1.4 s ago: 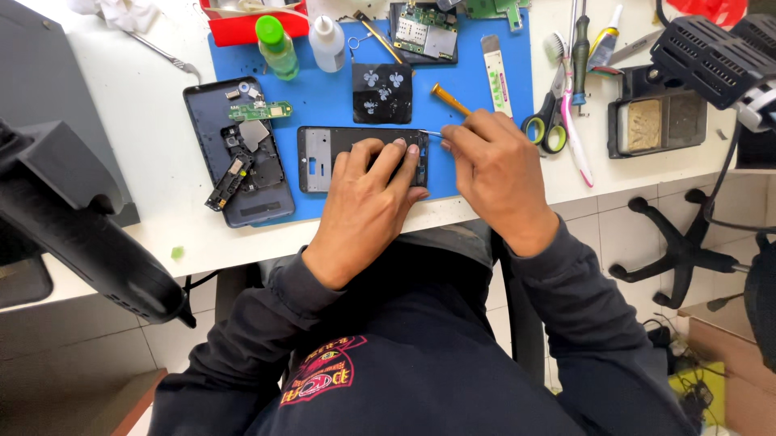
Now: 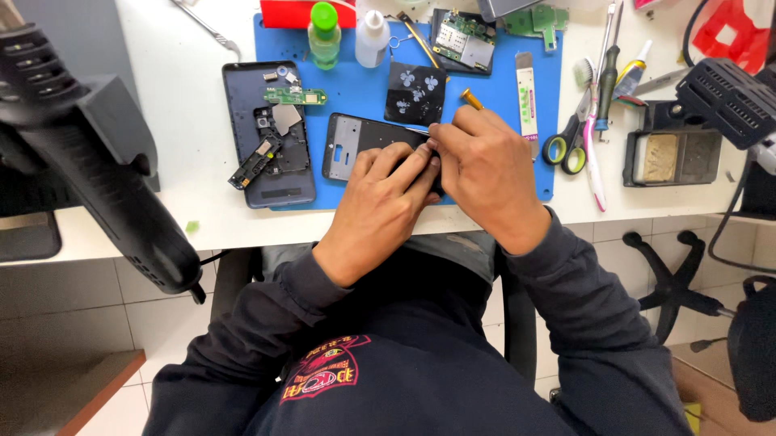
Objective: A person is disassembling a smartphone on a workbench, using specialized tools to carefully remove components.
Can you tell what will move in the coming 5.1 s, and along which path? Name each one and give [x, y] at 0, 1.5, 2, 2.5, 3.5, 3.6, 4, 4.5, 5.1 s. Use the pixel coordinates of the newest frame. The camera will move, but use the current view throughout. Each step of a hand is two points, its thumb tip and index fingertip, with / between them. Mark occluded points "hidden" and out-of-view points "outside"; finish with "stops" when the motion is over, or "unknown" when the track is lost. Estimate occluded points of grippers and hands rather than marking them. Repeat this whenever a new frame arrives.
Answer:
metal tweezers with black grip: [428, 133] [389, 121] [383, 119] [394, 121] [386, 119] [386, 120] [384, 121] [377, 118] [371, 118]
black plastic card with clover pattern: [415, 93] [402, 89] [390, 87] [369, 79] stops
left hand: [439, 191]/[438, 161] [412, 195]/[419, 180] [411, 195]/[419, 179] [410, 198]/[418, 181] [411, 196]/[418, 184] [412, 198]/[419, 184] [411, 195]/[419, 183] [410, 195]/[417, 185] [405, 195]/[416, 191]
right hand: [438, 136]/[435, 140] [396, 124]/[399, 125] [388, 120]/[392, 123] [401, 123]/[397, 122] [392, 121]/[391, 121] [393, 122]/[392, 120] [392, 121]/[391, 122] [381, 117]/[382, 118] [374, 117]/[376, 119]

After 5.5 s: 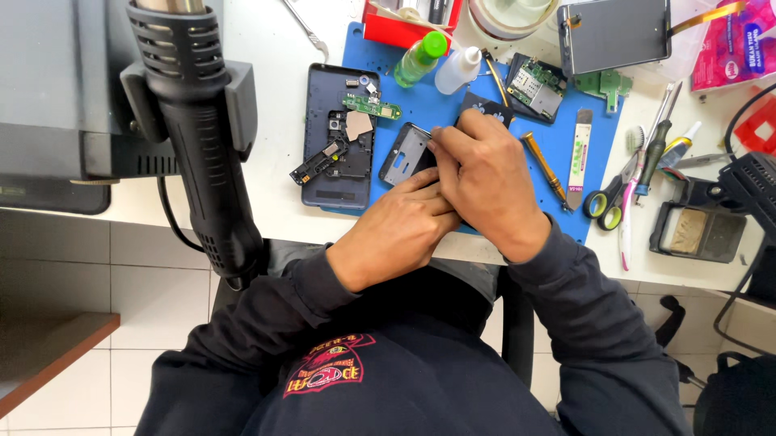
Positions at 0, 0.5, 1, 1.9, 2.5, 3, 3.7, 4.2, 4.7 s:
left hand: [452, 218]/[459, 221] [460, 221]/[469, 212] stops

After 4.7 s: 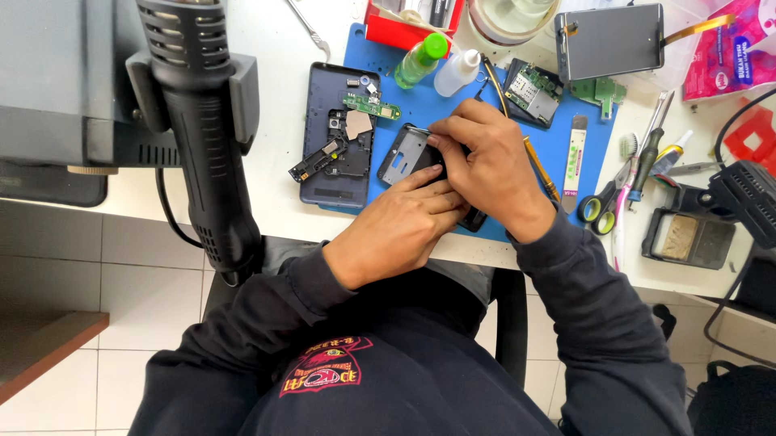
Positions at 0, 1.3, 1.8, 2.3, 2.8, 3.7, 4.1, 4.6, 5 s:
black phone mid-frame: [432, 176] [452, 193] [452, 193] [452, 193] [451, 191] [474, 191] stops
metal tweezers with black grip: [429, 132] [487, 156] [485, 186] [488, 177] [489, 190] [511, 198] [512, 190] [521, 191] [527, 193]
left hand: [457, 224]/[465, 214] [463, 194]/[473, 195] [459, 182]/[456, 190] [431, 148]/[424, 164] [414, 149]/[413, 120] [425, 169]/[430, 149] [417, 170]/[424, 148] [464, 212]/[426, 154] [464, 223]/[422, 150]
right hand: [431, 132]/[430, 134] [489, 157]/[487, 158] [487, 181]/[483, 185] [491, 179]/[492, 172] [452, 219]/[484, 177] [472, 225]/[512, 190] [495, 202]/[505, 179] [524, 195]/[520, 189] [533, 197]/[530, 192]

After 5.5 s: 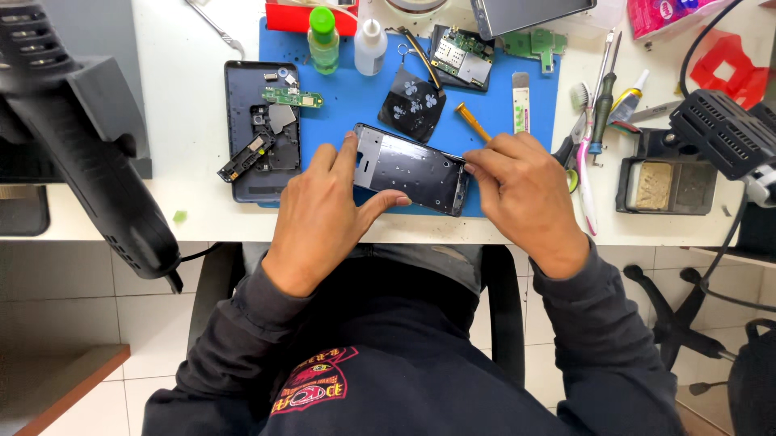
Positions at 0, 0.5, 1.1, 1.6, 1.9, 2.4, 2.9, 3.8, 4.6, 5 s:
metal tweezers with black grip: [466, 160] [469, 161] [466, 160] [457, 154] [461, 157] [454, 156] [450, 153] [418, 143] [382, 132] [382, 131]
black plastic card with clover pattern: [412, 104] [412, 104] [412, 104] [412, 104] [412, 104] [412, 104] [412, 104] [412, 104] [393, 92] [392, 86]
right hand: [470, 162]/[466, 158] [474, 163]/[469, 159] [476, 163]/[467, 155] [468, 159]/[460, 151] [467, 159]/[460, 153] [460, 159]/[456, 153] [457, 157]/[452, 154] [425, 147]/[423, 144] [393, 133]/[395, 139] [391, 128]/[387, 130]

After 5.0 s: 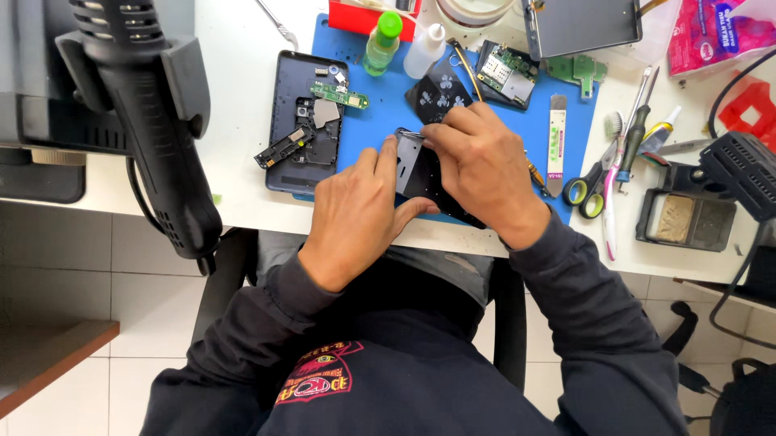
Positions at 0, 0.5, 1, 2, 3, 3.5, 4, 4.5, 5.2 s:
metal tweezers with black grip: [424, 137] [445, 144] [458, 160] [463, 152] [446, 146] [445, 142] [423, 133] [418, 140] [417, 143]
white translucent dropper bottle: [424, 52] [424, 52] [424, 52] [424, 52] [424, 52] [424, 52] [430, 37] [434, 26] [434, 26]
left hand: [438, 209]/[390, 136] [440, 207]/[393, 135] [434, 198]/[400, 141] [421, 157]/[394, 127] [440, 200]/[423, 168] [437, 198]/[423, 170] [429, 198]/[423, 170] [421, 196]/[423, 171] [421, 198]/[420, 179]
right hand: [434, 135]/[429, 137] [456, 142]/[448, 140] [465, 156]/[459, 155] [464, 150]/[463, 146] [450, 148]/[450, 142] [445, 145]/[445, 141] [426, 133]/[424, 132] [425, 139]/[420, 138] [425, 140]/[421, 143]

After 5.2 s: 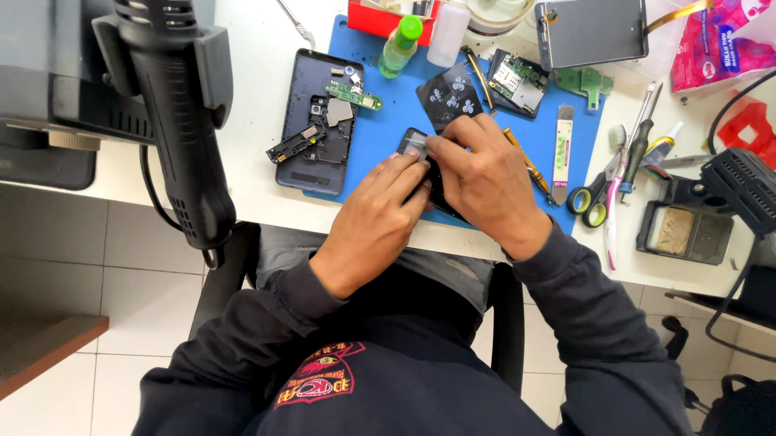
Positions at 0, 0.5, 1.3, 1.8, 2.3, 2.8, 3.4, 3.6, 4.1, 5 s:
black phone mid-frame: [436, 179] [436, 181] [436, 181] [434, 180] [435, 181] [435, 180] [438, 179] [441, 180] [456, 188] [461, 189]
metal tweezers with black grip: [428, 145] [427, 148] [429, 149] [431, 137] [429, 141] [426, 149] [432, 136] [453, 130] [483, 145] [488, 147]
left hand: [429, 200]/[429, 181] [429, 199]/[427, 182] [427, 199]/[426, 181] [428, 199]/[426, 183] [428, 199]/[426, 184] [426, 200]/[423, 185] [428, 200]/[424, 184] [429, 197]/[418, 183] [425, 153]/[424, 119] [436, 122]/[429, 133]
right hand: [436, 143]/[431, 146] [436, 149]/[430, 148] [437, 149]/[435, 146] [438, 146]/[434, 147] [438, 146]/[434, 147] [436, 146]/[431, 145] [441, 139]/[436, 139] [443, 144]/[448, 127] [463, 152]/[469, 134] [477, 153]/[482, 137]

